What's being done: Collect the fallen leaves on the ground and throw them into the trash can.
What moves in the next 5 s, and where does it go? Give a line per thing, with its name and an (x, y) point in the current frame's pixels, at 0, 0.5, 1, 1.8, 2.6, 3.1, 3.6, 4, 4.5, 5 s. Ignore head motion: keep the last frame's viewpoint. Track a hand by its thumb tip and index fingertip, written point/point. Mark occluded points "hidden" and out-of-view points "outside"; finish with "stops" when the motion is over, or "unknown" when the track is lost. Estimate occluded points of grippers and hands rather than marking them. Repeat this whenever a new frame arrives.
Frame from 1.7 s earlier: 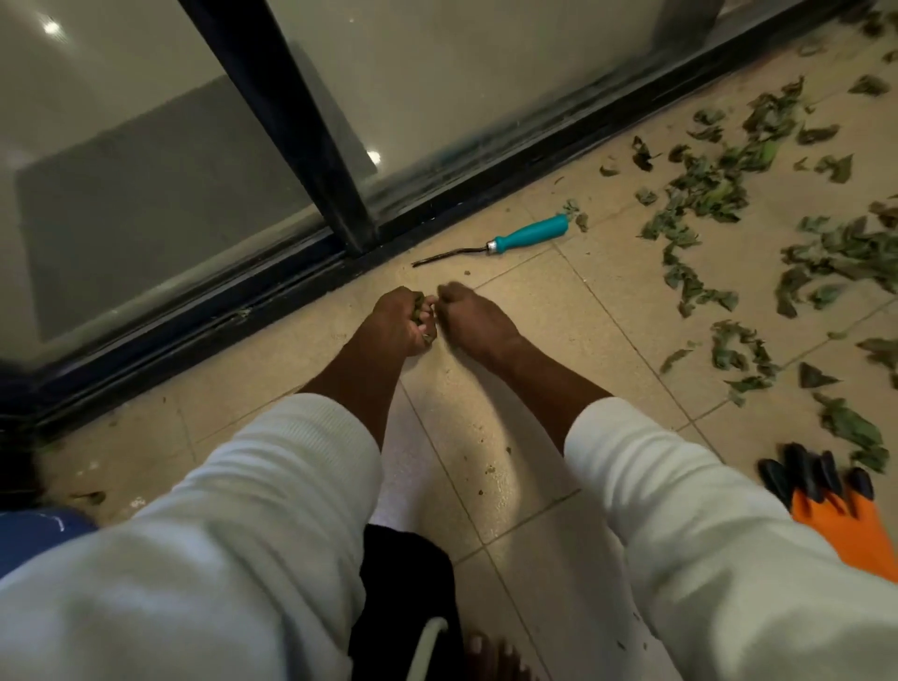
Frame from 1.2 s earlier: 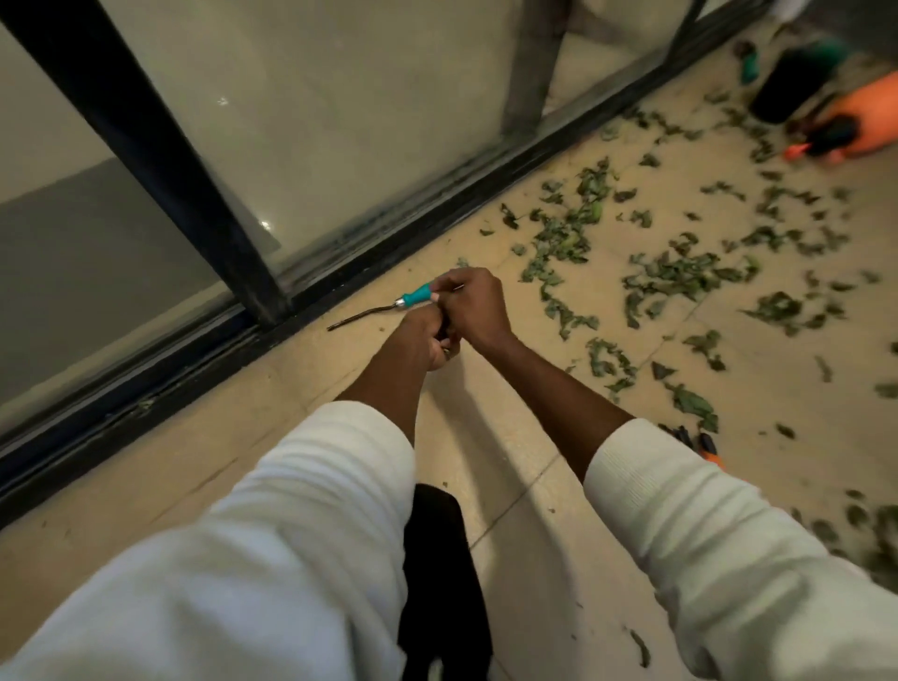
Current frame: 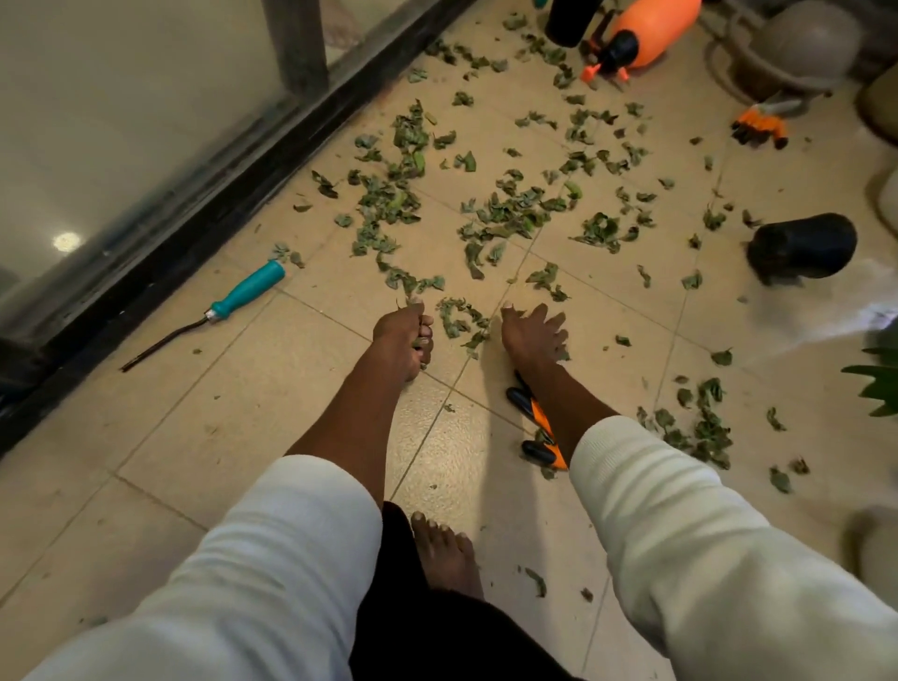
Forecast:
handful of dry green leaves: (420, 337) (403, 345) (382, 343) (393, 357) (406, 354) (418, 355) (406, 358) (416, 366) (406, 352) (368, 338)
left hand: (420, 306)/(427, 323) (401, 312)/(412, 329) (378, 310)/(390, 326) (372, 300)/(400, 348) (410, 336)/(410, 338) (421, 354)/(427, 349) (410, 349)/(417, 349) (418, 363)/(431, 361) (408, 324)/(422, 332) (365, 302)/(387, 314)
right hand: (509, 305)/(542, 309) (439, 330)/(475, 294) (407, 365)/(404, 316) (452, 333)/(442, 326) (419, 350)/(407, 350) (443, 346)/(431, 343) (431, 415)/(421, 381) (463, 417)/(458, 407) (417, 340)/(410, 335) (377, 350)/(357, 337)

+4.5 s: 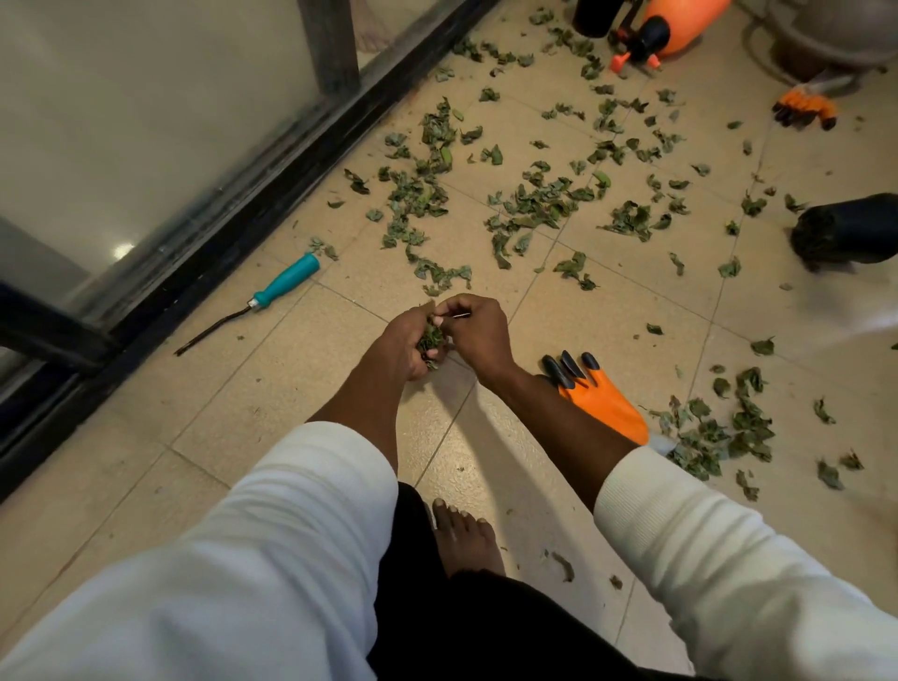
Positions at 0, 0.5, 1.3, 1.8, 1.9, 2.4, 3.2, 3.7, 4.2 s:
handful of dry green leaves: (434, 337) (399, 325) (367, 296) (364, 307) (370, 309) (364, 312) (349, 318) (352, 327) (353, 330)
left hand: (435, 311)/(449, 317) (394, 290)/(415, 302) (359, 261)/(365, 272) (358, 271)/(364, 283) (363, 273)/(371, 286) (357, 278)/(364, 291) (339, 285)/(348, 297) (342, 292)/(350, 305) (343, 295)/(351, 308)
right hand: (443, 325)/(436, 319) (405, 334)/(386, 322) (375, 252)/(385, 226) (395, 279)/(388, 271) (400, 296)/(389, 285) (412, 304)/(408, 287) (364, 350)/(395, 288) (396, 333)/(386, 304) (393, 335)/(381, 314)

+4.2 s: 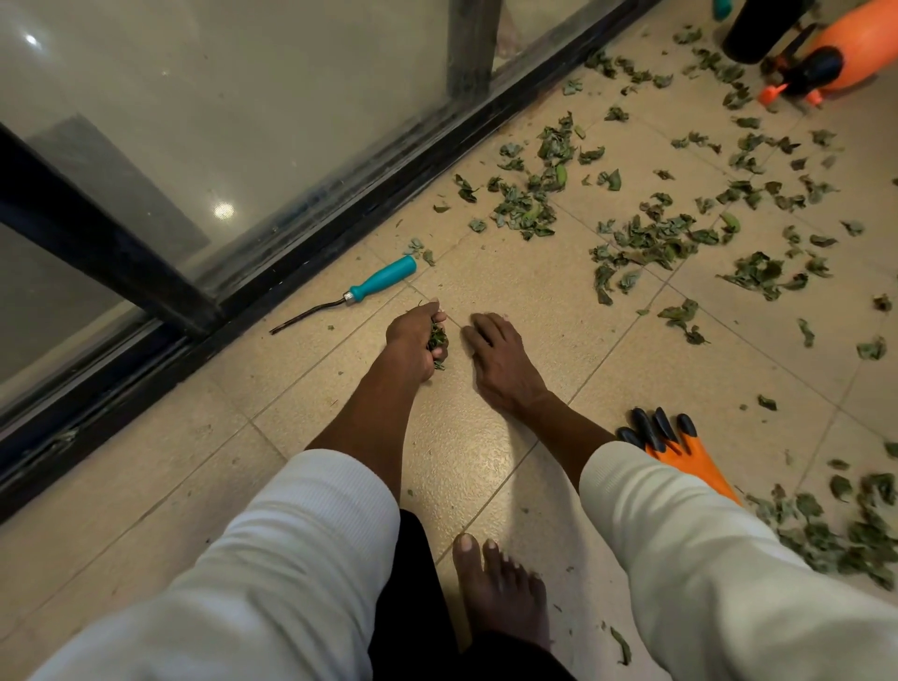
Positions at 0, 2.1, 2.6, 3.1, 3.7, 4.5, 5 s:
handful of dry green leaves: (438, 340) (300, 290) outside outside outside hidden hidden
left hand: (438, 305)/(444, 321) (283, 270)/(290, 266) outside unknown
right hand: (478, 354)/(468, 329) (283, 261)/(267, 260) outside unknown

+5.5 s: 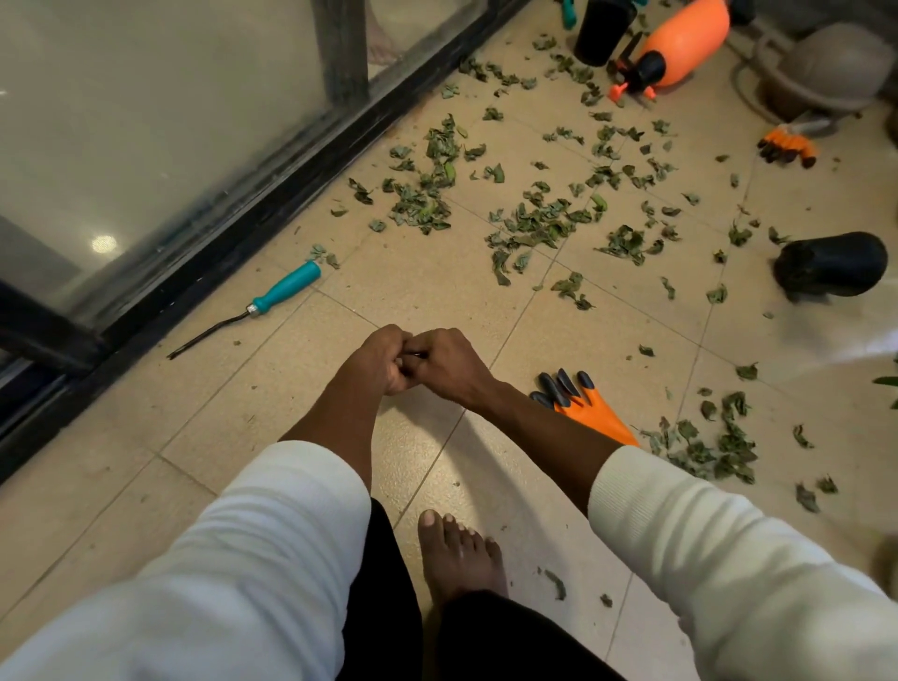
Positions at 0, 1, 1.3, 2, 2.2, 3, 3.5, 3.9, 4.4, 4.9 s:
orange gardening glove with black fingertips: (593, 417) (593, 417) (593, 417) (592, 447) (593, 418) (581, 364) stops
handful of dry green leaves: hidden (444, 374) (490, 388) (614, 427) (583, 417) (622, 447) (647, 466) (654, 484) (669, 481) (712, 495)
left hand: (409, 349)/(423, 347) (449, 348)/(465, 365) (532, 365)/(552, 370) (611, 409)/(627, 416) (585, 394)/(597, 404) unknown
right hand: (406, 361)/(396, 361) (493, 392)/(485, 392) (539, 392)/(531, 390) (611, 430)/(617, 428) (615, 408)/(637, 418) unknown

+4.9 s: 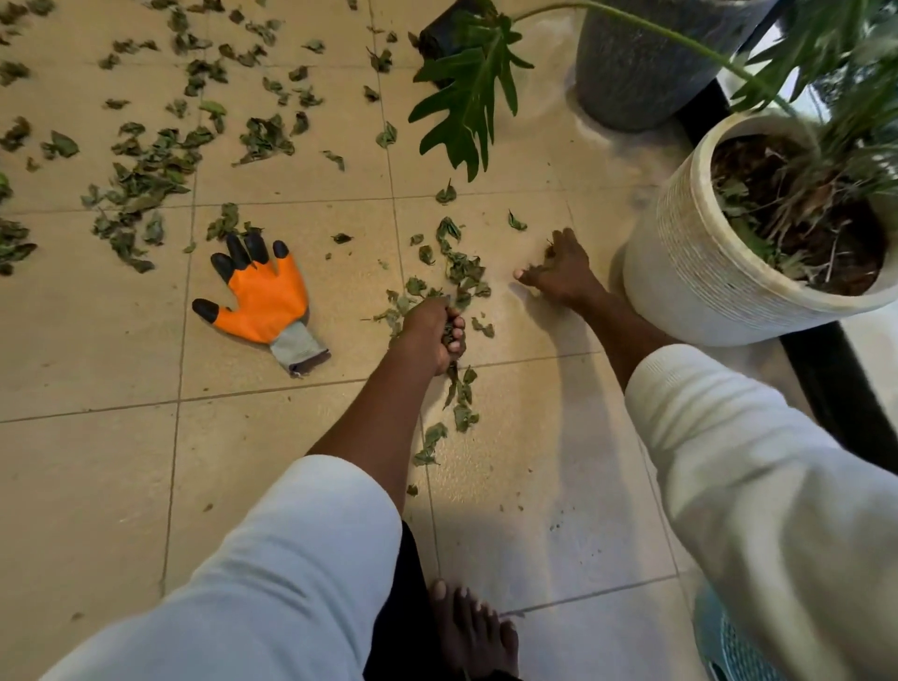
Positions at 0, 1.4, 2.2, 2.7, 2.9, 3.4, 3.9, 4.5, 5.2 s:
handful of dry green leaves: (449, 334) (401, 347) (390, 362) (383, 373) (387, 372) (412, 370) (389, 366) (309, 366) (349, 369)
left hand: (446, 307)/(453, 315) (399, 319)/(410, 335) (397, 335)/(409, 346) (390, 363)/(398, 365) (396, 362)/(407, 364) (422, 365)/(426, 368) (403, 356)/(407, 362) (324, 349)/(327, 360) (366, 327)/(365, 352)
right hand: (511, 273)/(554, 242) (441, 481)/(420, 462) (403, 370)/(376, 358) (390, 367)/(379, 365) (402, 369)/(392, 369) (455, 459)/(461, 434) (470, 474)/(463, 470) (373, 558)/(348, 534) (359, 364)/(345, 353)

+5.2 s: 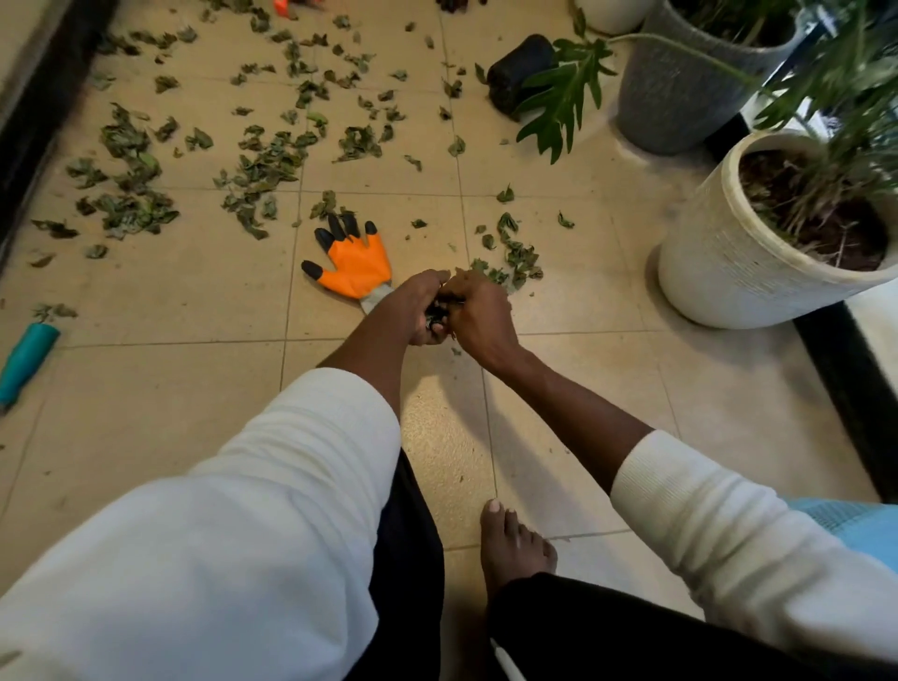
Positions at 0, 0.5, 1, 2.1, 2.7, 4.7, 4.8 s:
handful of dry green leaves: (438, 312) (464, 282) (459, 257) (443, 286) (431, 306) hidden (417, 290)
left hand: (452, 282)/(452, 299) (462, 268)/(469, 267) (455, 235)/(462, 244) (436, 265)/(444, 272) (429, 286)/(449, 305) unknown
right hand: (449, 306)/(437, 298) (486, 253)/(482, 256) (513, 193)/(545, 196) (458, 332)/(449, 299) (480, 301)/(475, 291) (426, 341)/(420, 325) (444, 356)/(432, 339)

